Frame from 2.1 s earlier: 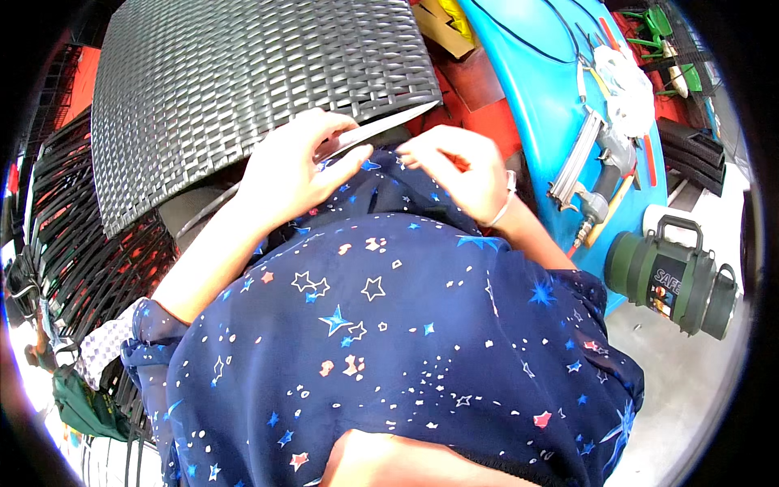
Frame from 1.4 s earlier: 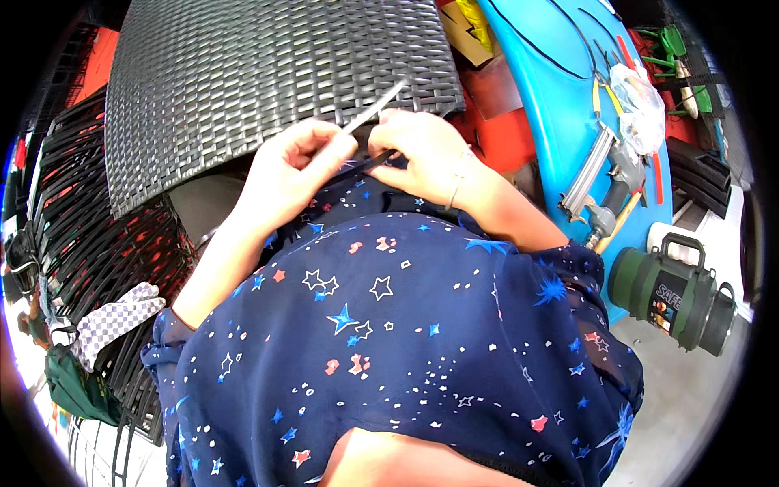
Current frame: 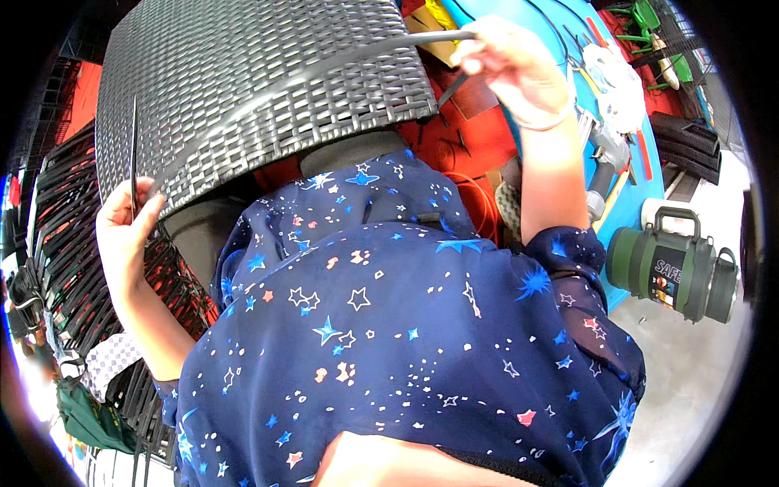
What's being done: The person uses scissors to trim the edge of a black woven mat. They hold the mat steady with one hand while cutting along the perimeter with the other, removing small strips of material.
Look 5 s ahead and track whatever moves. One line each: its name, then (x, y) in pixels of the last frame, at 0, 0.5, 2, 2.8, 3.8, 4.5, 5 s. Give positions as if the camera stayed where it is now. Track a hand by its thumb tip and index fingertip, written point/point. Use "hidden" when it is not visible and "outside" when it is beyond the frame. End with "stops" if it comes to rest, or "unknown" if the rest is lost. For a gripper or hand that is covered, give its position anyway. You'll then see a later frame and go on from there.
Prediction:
pointed metal weaving blade: (134, 156) (248, 126) (367, 148) (363, 167) (355, 143) (371, 120) (368, 131)
long black plastic rattan strip: (304, 75) (381, 171) (441, 124) (415, 159) (434, 118) (429, 119) (468, 90)
left hand: (157, 198)/(149, 182) (249, 175)/(245, 171) (341, 181)/(335, 180) (338, 190)/(334, 195) (336, 155)/(350, 130) (349, 137)/(357, 122) (349, 154)/(359, 137)
right hand: (491, 35)/(460, 38) (499, 80)/(482, 80) (491, 99)/(484, 72) (432, 155)/(428, 157) (444, 129)/(450, 136) (438, 125)/(445, 135) (429, 119)/(430, 130)

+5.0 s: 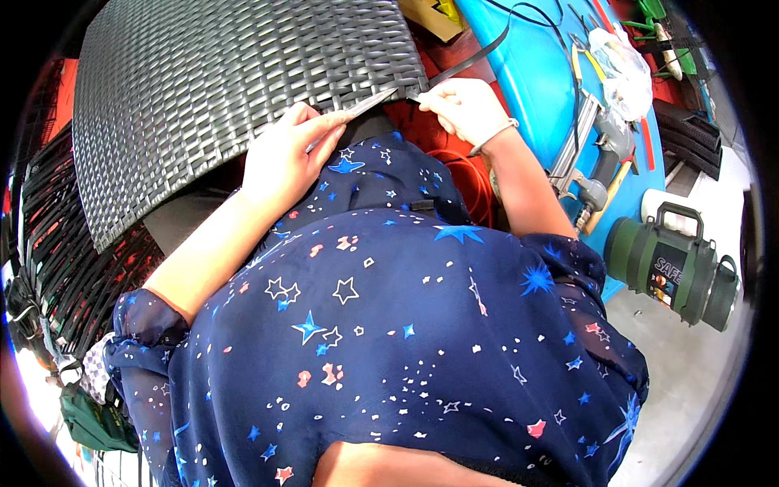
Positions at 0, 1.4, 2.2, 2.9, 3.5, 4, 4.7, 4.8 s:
pointed metal weaving blade: (355, 111) (359, 108) (360, 106) (347, 104) (326, 117) stops
long black plastic rattan strip: (463, 67) (469, 60) (457, 48) (394, 32) (431, 86) (418, 33) (497, 59) (502, 60)
left hand: (336, 135)/(346, 117) (339, 130)/(348, 114) (338, 127)/(344, 113) (322, 125)/(330, 110) (303, 141)/(309, 126) (297, 141)/(305, 125) (300, 133)/(304, 120) (304, 133)/(306, 121)
right hand: (421, 97)/(422, 108) (435, 92)/(432, 89) (435, 82)/(431, 82) (429, 79)/(431, 80) (407, 85)/(408, 64) (400, 91)/(398, 80) (398, 97)/(399, 86) (401, 99)/(403, 88)

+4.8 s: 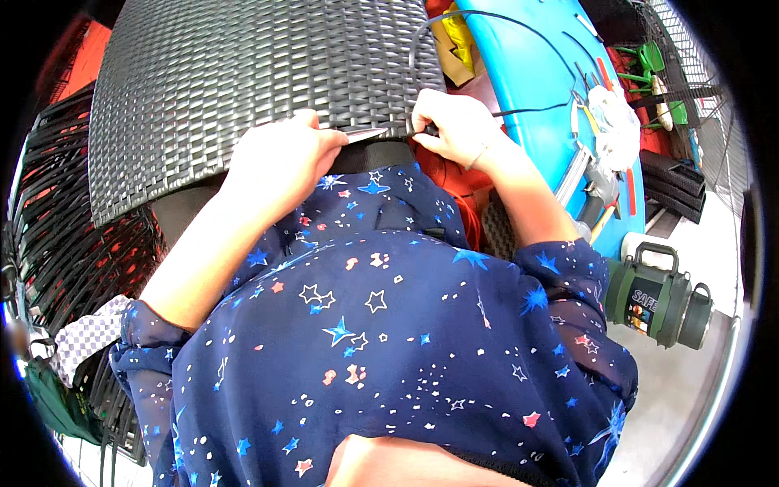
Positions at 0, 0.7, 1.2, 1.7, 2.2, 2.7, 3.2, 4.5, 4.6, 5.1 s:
pointed metal weaving blade: (353, 136) (361, 133) (359, 142) (358, 142) (366, 140) (368, 136) (366, 133) (309, 113) (311, 114) (330, 118)
long black plastic rattan strip: (517, 111) (490, 107) (492, 108) (487, 107) (495, 107) (499, 94) (496, 90) (410, 55) (412, 55) (418, 90)
left hand: (335, 151)/(337, 139) (340, 146)/(344, 135) (337, 164)/(345, 150) (341, 163)/(349, 148) (348, 161)/(354, 147) (349, 155)/(354, 144) (345, 154)/(348, 141) (315, 145)/(307, 142) (315, 145)/(309, 143) (322, 155)/(331, 163)
right hand: (421, 133)/(426, 123) (410, 146)/(410, 140) (424, 141)/(437, 142) (423, 139)/(424, 132) (426, 127)/(430, 134) (416, 123)/(426, 130) (402, 125)/(409, 128) (396, 134)/(404, 128) (396, 133)/(403, 128) (307, 198)/(307, 186)

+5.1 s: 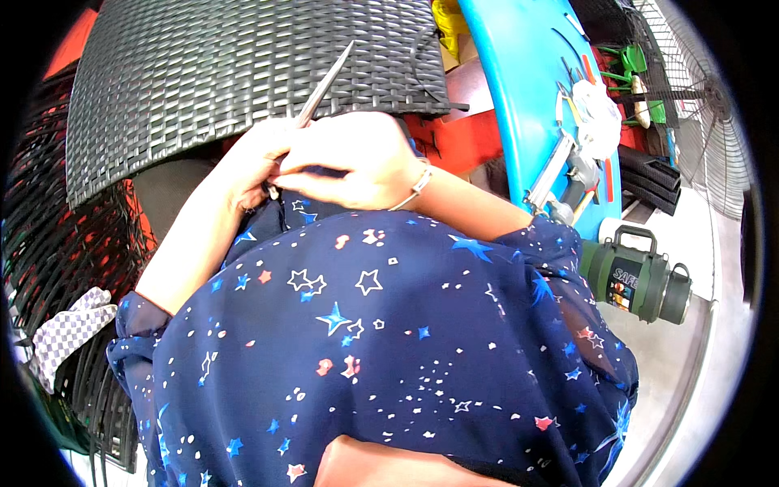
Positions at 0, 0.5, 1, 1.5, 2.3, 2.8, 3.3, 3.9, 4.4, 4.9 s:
pointed metal weaving blade: (320, 91) (326, 100) (310, 124) (316, 111) (303, 126) (308, 122) (309, 122) (309, 120) (306, 95) (356, 88)
long black plastic rattan strip: (416, 67) (336, 128) (399, 113) (348, 93) (379, 114) (386, 80) (388, 113) (372, 110) (355, 114) (358, 102)
left hand: (310, 129)/(318, 138) (311, 128)/(304, 141) (302, 130)/(282, 124) (308, 117)/(283, 111) (299, 135)/(291, 117) (300, 133)/(292, 114) (300, 132)/(293, 114) (296, 129)/(290, 113) (310, 119)/(286, 127) (337, 113)/(325, 113)
right hand: (297, 172)/(298, 159) (361, 125)/(357, 121) (405, 115)/(407, 117) (440, 136)/(432, 109) (395, 112)/(395, 115) (398, 101)/(384, 95) (399, 116)/(402, 131) (383, 113)/(385, 119) (366, 106)/(375, 106) (374, 99)/(384, 94)

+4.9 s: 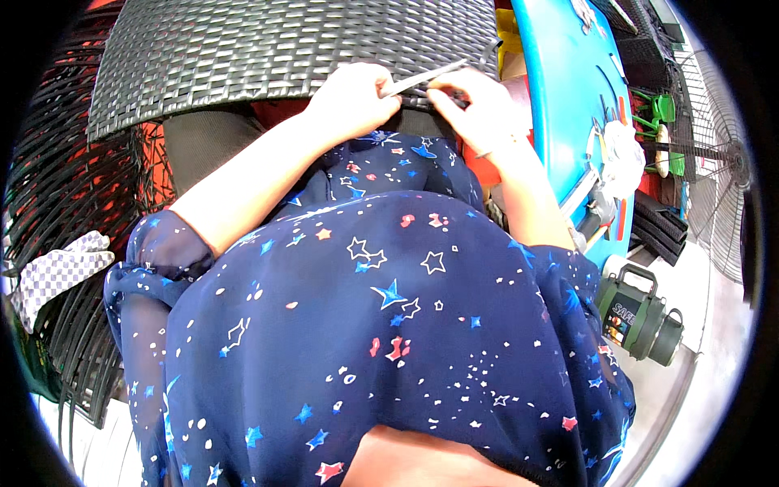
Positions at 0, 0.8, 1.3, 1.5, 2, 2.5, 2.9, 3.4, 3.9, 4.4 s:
pointed metal weaving blade: (416, 80) (313, 97) (323, 95) (322, 100) (320, 103) (288, 83) (360, 69) (304, 68) (271, 99) (279, 106)
long black plastic rattan strip: (416, 94) (399, 100) (391, 101) (392, 98) (374, 93) (373, 98) (360, 96) (331, 88) (344, 94) (340, 87)
left hand: (394, 99)/(380, 97) (307, 102)/(288, 93) (321, 102)/(298, 92) (312, 108)/(296, 100) (308, 111)/(301, 106) (280, 100)/(268, 119) (348, 93)/(330, 97) (282, 93)/(268, 89) (261, 108)/(243, 99) (268, 121)/(256, 113)
right hand: (434, 95)/(442, 92) (412, 101)/(420, 109) (401, 104)/(414, 107) (402, 105)/(414, 108) (379, 97)/(388, 92) (380, 98)/(396, 97) (377, 91)/(383, 87) (356, 93)/(369, 101) (352, 94)/(371, 105) (348, 92)/(366, 107)

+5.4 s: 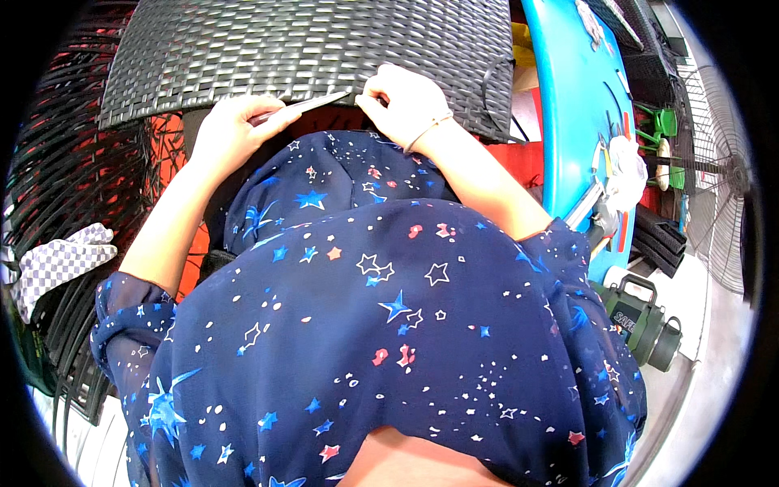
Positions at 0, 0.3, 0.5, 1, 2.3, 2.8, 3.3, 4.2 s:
pointed metal weaving blade: (304, 106) (269, 103) (275, 93) (286, 97) (325, 62) (93, 79) hidden (206, 84)
long black plastic rattan strip: (355, 95) (361, 100) (352, 97) (363, 101) (354, 78) (293, 107) (208, 116) (488, 131)
left hand: (290, 117)/(277, 114) (256, 122)/(248, 129) (255, 115)/(253, 122) (271, 115)/(264, 122) (303, 88)/(281, 99) (102, 115)/(103, 114) unknown
right hand: (359, 101)/(375, 106) (373, 100)/(378, 103) (363, 101)/(373, 98) (375, 103)/(383, 95) (478, 146)/(469, 144) (459, 138)/(468, 136) (470, 141)/(490, 122) (508, 129)/(501, 127)

